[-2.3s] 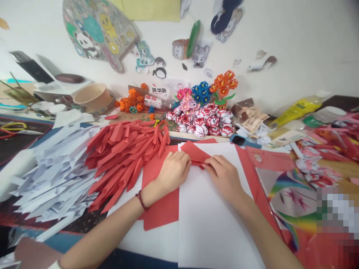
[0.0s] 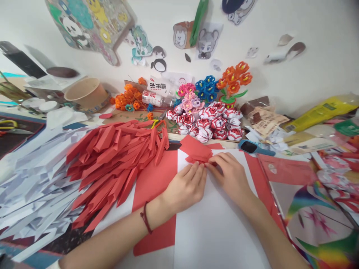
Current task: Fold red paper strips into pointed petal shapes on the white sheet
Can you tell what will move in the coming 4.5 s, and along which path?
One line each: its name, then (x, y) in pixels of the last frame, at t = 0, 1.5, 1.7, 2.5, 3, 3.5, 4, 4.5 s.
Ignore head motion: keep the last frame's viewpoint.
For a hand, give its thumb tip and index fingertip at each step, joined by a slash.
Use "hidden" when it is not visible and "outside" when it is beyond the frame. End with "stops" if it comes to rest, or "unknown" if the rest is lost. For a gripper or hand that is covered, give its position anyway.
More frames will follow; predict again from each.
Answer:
left hand: (201, 179)/(207, 170) (199, 178)/(205, 169) (199, 178)/(205, 169) (199, 179)/(203, 168) (198, 177)/(203, 167) (196, 175)/(202, 165) (195, 175)/(201, 165) (194, 173)/(198, 166)
right hand: (209, 164)/(210, 166) (209, 163)/(209, 162) (210, 164)/(209, 163) (212, 164)/(209, 163) (212, 164)/(209, 164) (210, 162)/(208, 160) stops

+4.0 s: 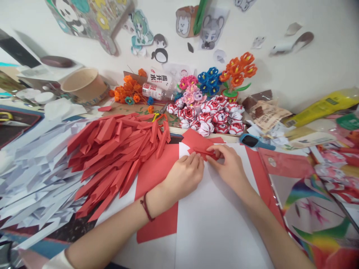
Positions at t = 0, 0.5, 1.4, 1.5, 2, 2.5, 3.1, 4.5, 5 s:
left hand: (197, 167)/(203, 158) (196, 166)/(200, 159) (197, 150)/(196, 148) (198, 150)/(197, 148) (198, 152)/(197, 152) (194, 159)/(192, 161) (197, 158)/(194, 160) (195, 161)/(192, 163) (194, 157)/(190, 158)
right hand: (210, 156)/(209, 151) (214, 158)/(211, 152) (214, 159)/(209, 146) (214, 158)/(208, 148) (212, 156)/(209, 154) (216, 163)/(210, 162) (208, 161)/(207, 158) (211, 162)/(210, 162) (215, 159)/(214, 161)

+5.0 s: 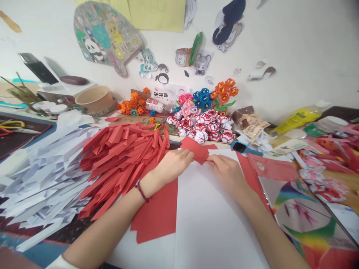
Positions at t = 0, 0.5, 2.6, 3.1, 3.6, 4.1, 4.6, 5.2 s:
small creased red paper strip: (200, 158) (200, 158) (196, 151) (195, 151) (194, 151) (187, 143) (190, 154) (183, 157)

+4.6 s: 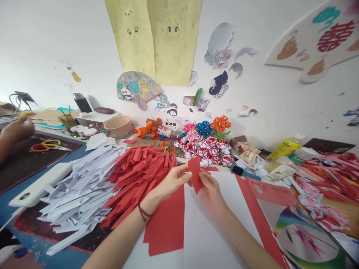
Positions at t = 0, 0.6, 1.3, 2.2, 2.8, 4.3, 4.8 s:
small creased red paper strip: (195, 174) (189, 177) (189, 188) (188, 190) (188, 190) (190, 193) (190, 196)
left hand: (194, 174)/(200, 170) (195, 175)/(190, 179) (197, 177)/(196, 178) (193, 173)/(194, 175) stops
right hand: (200, 174)/(196, 175) (200, 173)/(196, 176) (200, 175)/(199, 179) (200, 175)/(196, 179) (200, 176)/(196, 180) (199, 178)/(196, 182) (199, 178)/(197, 183)

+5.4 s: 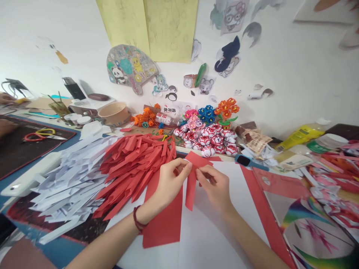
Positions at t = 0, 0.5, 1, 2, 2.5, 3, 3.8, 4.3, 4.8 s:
small creased red paper strip: (191, 188) (190, 196) (193, 196) (206, 173) (191, 187) (190, 197) (208, 170) (201, 176) (194, 177)
left hand: (192, 165)/(193, 169) (192, 169)/(190, 177) (194, 169)/(192, 178) (199, 172)/(191, 190) (195, 169)/(194, 181) (193, 176)/(189, 184) (190, 174)/(192, 179) (201, 186)/(200, 172) (193, 173)/(198, 172)
right hand: (197, 171)/(195, 175) (195, 172)/(196, 181) (197, 172)/(197, 180) (215, 159)/(214, 166) (200, 167)/(200, 175) (194, 172)/(196, 180) (220, 158)/(218, 161) (207, 164)/(206, 169) (199, 166)/(195, 167)

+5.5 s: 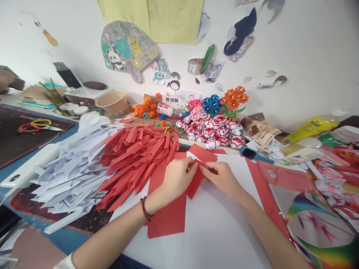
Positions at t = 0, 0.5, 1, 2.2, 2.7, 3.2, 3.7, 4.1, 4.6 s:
small creased red paper strip: (195, 182) (200, 182) (198, 181) (203, 182) stops
left hand: (195, 165)/(193, 170) (194, 166)/(191, 172) (193, 165)/(193, 169) (195, 168)/(195, 171) (196, 172)/(195, 174) (196, 174)/(195, 175) (195, 174)/(197, 171) (194, 174)/(197, 169) (194, 175)/(199, 165)
right hand: (201, 167)/(210, 179) (203, 167)/(208, 174) (205, 166)/(205, 169) (206, 169)/(200, 168) (206, 171)/(199, 170) (207, 171)/(198, 170) (207, 171)/(198, 168) (211, 173)/(199, 166) (213, 173)/(199, 166)

